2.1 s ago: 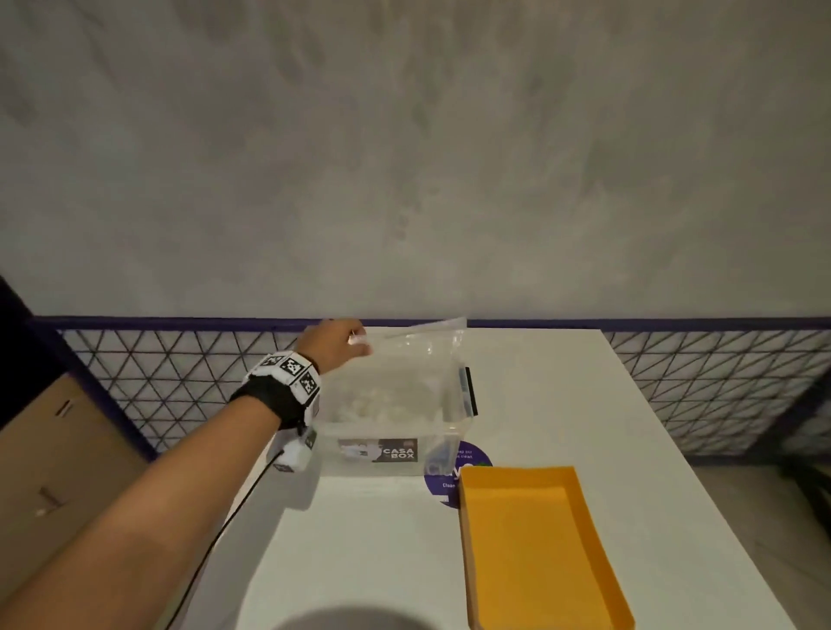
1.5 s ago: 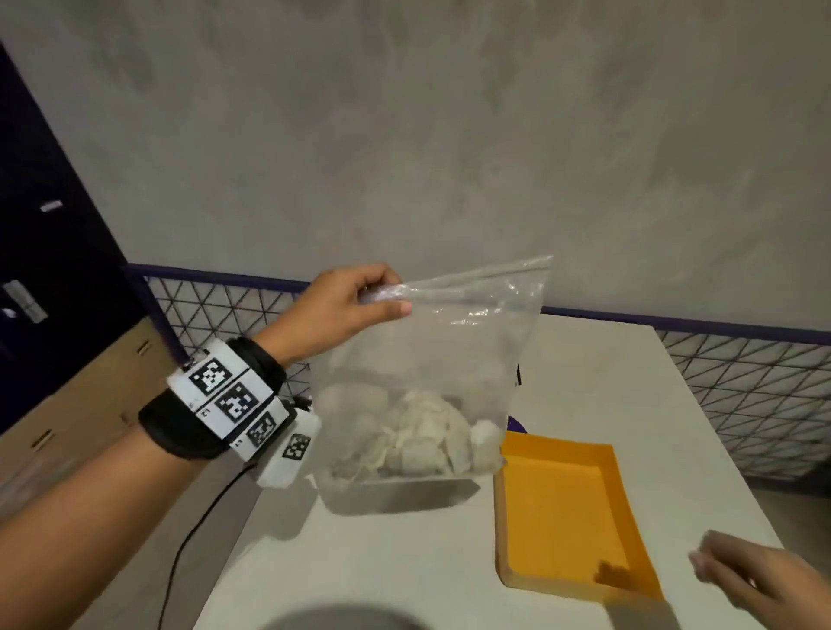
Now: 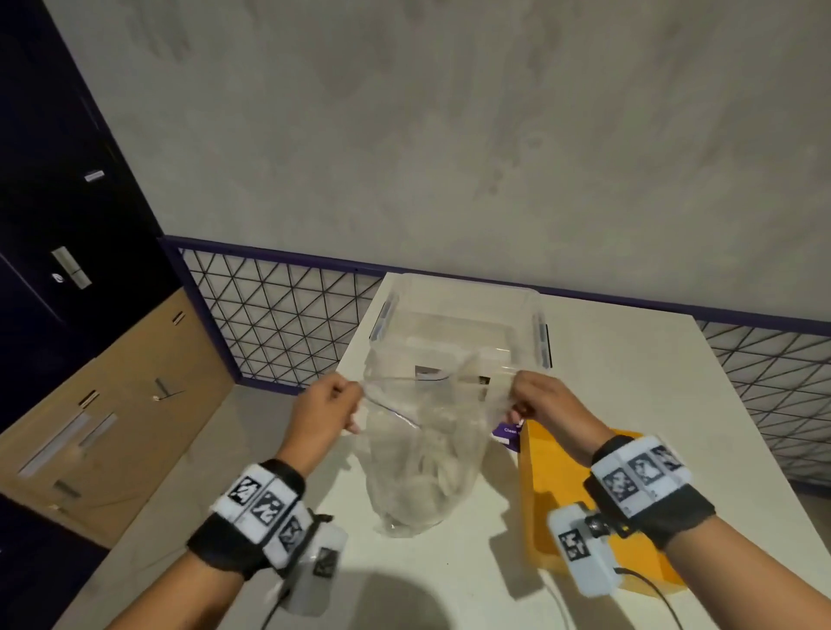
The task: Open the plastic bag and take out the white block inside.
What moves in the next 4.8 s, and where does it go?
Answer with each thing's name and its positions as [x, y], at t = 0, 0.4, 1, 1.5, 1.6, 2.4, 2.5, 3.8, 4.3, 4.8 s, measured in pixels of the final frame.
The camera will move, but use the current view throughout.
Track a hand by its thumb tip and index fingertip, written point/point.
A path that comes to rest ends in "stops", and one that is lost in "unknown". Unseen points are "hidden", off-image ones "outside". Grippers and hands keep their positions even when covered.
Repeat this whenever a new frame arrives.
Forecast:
clear plastic zip bag: [422, 448] [433, 442] [437, 444] [441, 452] [443, 446] [431, 448] [433, 448] [427, 469] [439, 476] [433, 486]
left hand: [359, 388]/[357, 403] [370, 438]/[381, 367] [396, 348]/[403, 360] [405, 419]/[412, 428] [386, 411]/[396, 422] [381, 436]/[375, 449] [370, 430]/[376, 435] [373, 427]/[365, 410] [390, 487]/[392, 443] [397, 507]/[390, 445]
right hand: [509, 391]/[514, 401] [499, 358]/[508, 363] [479, 427]/[498, 418] [504, 400]/[483, 402] [492, 404]/[469, 397] [488, 421]/[471, 414] [476, 427]/[469, 407] [475, 456]/[471, 462] [478, 447]/[458, 445] [471, 476]/[454, 464]

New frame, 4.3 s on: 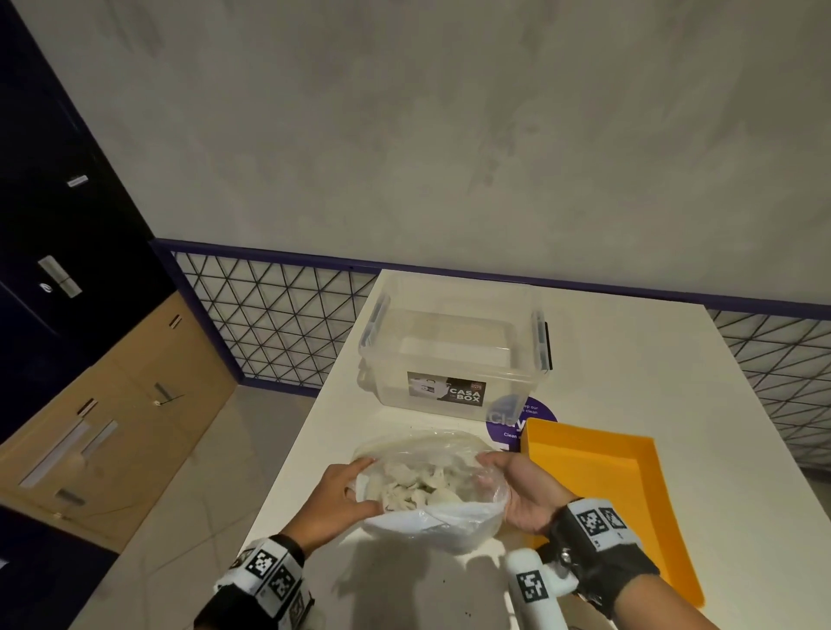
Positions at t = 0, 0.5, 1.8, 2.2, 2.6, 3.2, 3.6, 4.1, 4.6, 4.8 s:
clear plastic zip bag: [431, 492] [425, 502] [413, 480] [413, 475] [420, 482] [414, 493] [417, 497] [422, 504] [428, 509] [427, 509]
left hand: [380, 505]/[383, 457] [389, 526]/[381, 458] [425, 510]/[422, 451] [414, 502]/[425, 454] [426, 497]/[439, 467] [424, 497]/[430, 459] [426, 479]/[433, 451] [419, 451]/[421, 427] [429, 488]/[435, 451] [428, 468]/[426, 435]
right hand: [472, 461]/[451, 458] [466, 491]/[448, 478] [448, 517]/[449, 431] [444, 507]/[453, 424] [449, 498]/[456, 425] [446, 521]/[453, 431] [453, 517]/[459, 427] [447, 518]/[453, 431] [452, 516]/[457, 442] [455, 519]/[459, 445]

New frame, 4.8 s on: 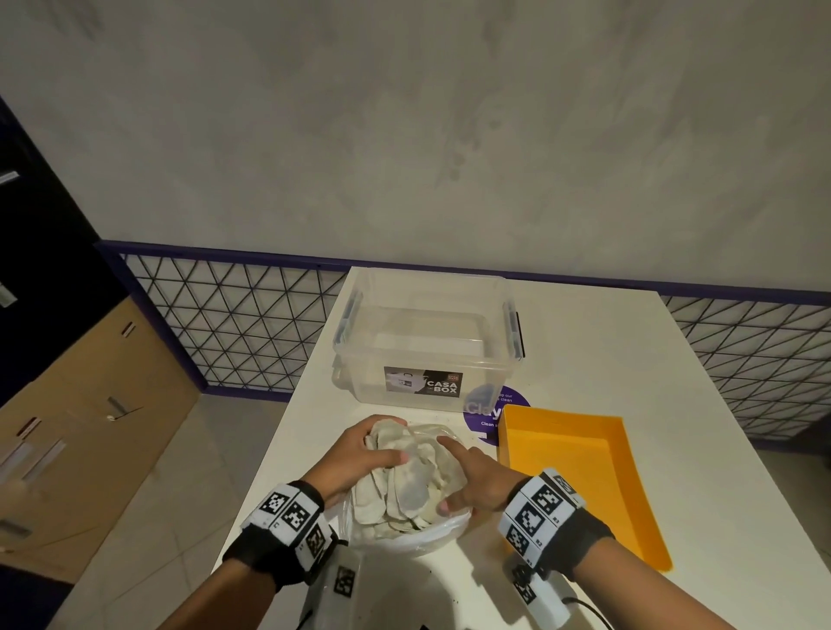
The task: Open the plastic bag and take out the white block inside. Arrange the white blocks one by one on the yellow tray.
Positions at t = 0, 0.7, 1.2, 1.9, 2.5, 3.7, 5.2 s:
clear plastic zip bag: [410, 501] [417, 500] [427, 492] stops
bunch of white blocks: [399, 473] [381, 460] [408, 460] [393, 479] [355, 472] [378, 484] [406, 485]
small white block: hidden hidden hidden [438, 441] [413, 446] [462, 418] [518, 423]
left hand: [410, 460]/[406, 428] [395, 432]/[408, 430] [423, 425]/[433, 420] [409, 440]/[412, 431] [371, 438]/[385, 434] [394, 447]/[400, 443] [421, 454]/[424, 456]
right hand: [439, 508]/[439, 436] [435, 501]/[432, 441] [467, 425]/[456, 424] [444, 435]/[445, 431] [423, 435]/[417, 433] [464, 410]/[463, 410] [513, 415]/[508, 403]

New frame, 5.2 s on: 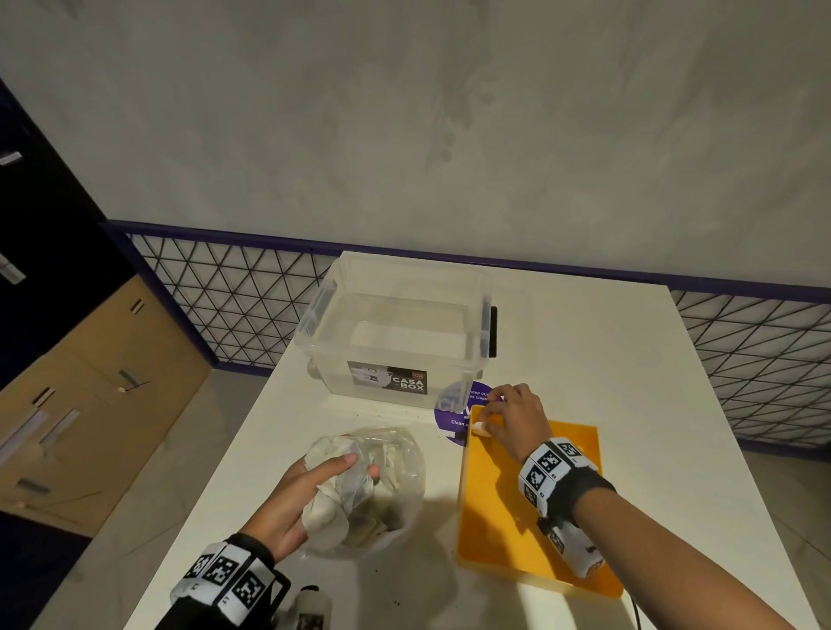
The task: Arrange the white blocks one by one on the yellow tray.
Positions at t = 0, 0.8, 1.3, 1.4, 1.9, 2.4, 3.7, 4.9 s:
bunch of white blocks: [339, 490] [339, 489] [346, 491] [347, 489] [359, 484] [353, 485] [380, 495] [364, 484]
small white block: hidden hidden hidden hidden hidden hidden [385, 447] [523, 422]
left hand: [359, 459]/[363, 460] [360, 457]/[370, 452] [370, 459]/[379, 449] [372, 454]/[378, 447] [379, 452]/[382, 434] [374, 453]/[380, 440] [399, 461]/[405, 439] [384, 456]/[393, 439]
right hand: [479, 417]/[478, 404] [481, 415]/[483, 407] [484, 413]/[488, 394] [479, 404]/[484, 383] [468, 387]/[470, 386] [461, 355]/[466, 366] [379, 437]/[381, 430] [526, 412]/[521, 410]

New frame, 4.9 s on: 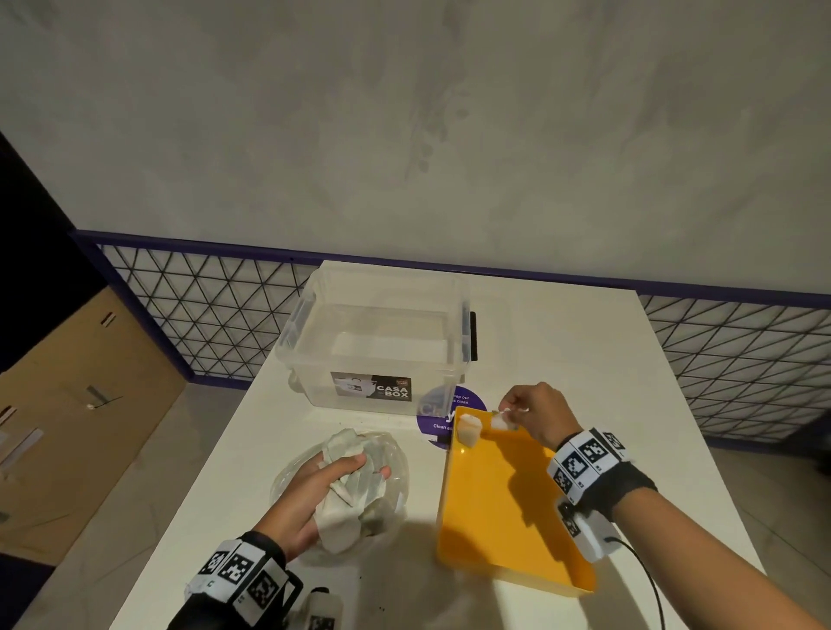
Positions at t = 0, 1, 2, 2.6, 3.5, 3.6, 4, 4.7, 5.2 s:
small white block: [503, 422] [488, 438] [485, 435] stops
small white block: hidden hidden hidden [359, 440] [355, 429] [367, 423] [376, 432] [515, 420] [508, 446]
left hand: [367, 459]/[376, 443] [370, 461]/[380, 457] [375, 461]/[385, 443] [379, 472]/[382, 450] [367, 461]/[378, 450] [367, 460]/[376, 451] [368, 475]/[375, 454] [370, 474]/[381, 459] [366, 472]/[377, 462]
right hand: [505, 413]/[501, 411] [491, 417]/[489, 408] [487, 415]/[487, 392] [354, 435]/[353, 424] [359, 426]/[358, 422] [369, 414]/[366, 409] [379, 419]/[374, 415] [521, 415]/[514, 412] [511, 431]/[512, 425]

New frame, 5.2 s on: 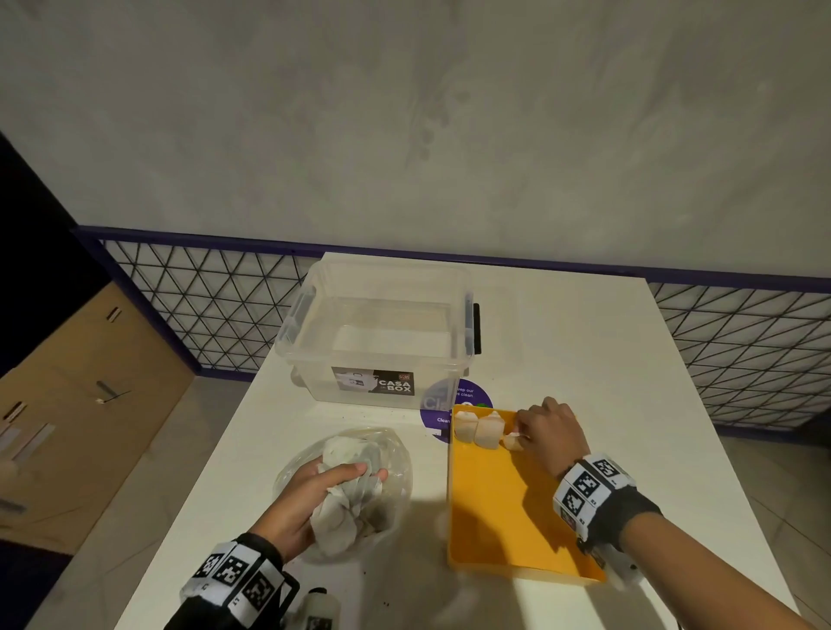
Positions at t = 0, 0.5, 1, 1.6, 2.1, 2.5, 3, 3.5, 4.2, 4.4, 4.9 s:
right hand: [516, 425]/[517, 419] [518, 413]/[519, 409] [516, 411]/[517, 403] [515, 411]/[514, 404] [534, 450]/[537, 433] [525, 414]/[528, 405] [516, 419]/[517, 412] [523, 417]/[528, 408] [509, 425]/[529, 410] [509, 433]/[522, 410] [526, 442]/[531, 433]

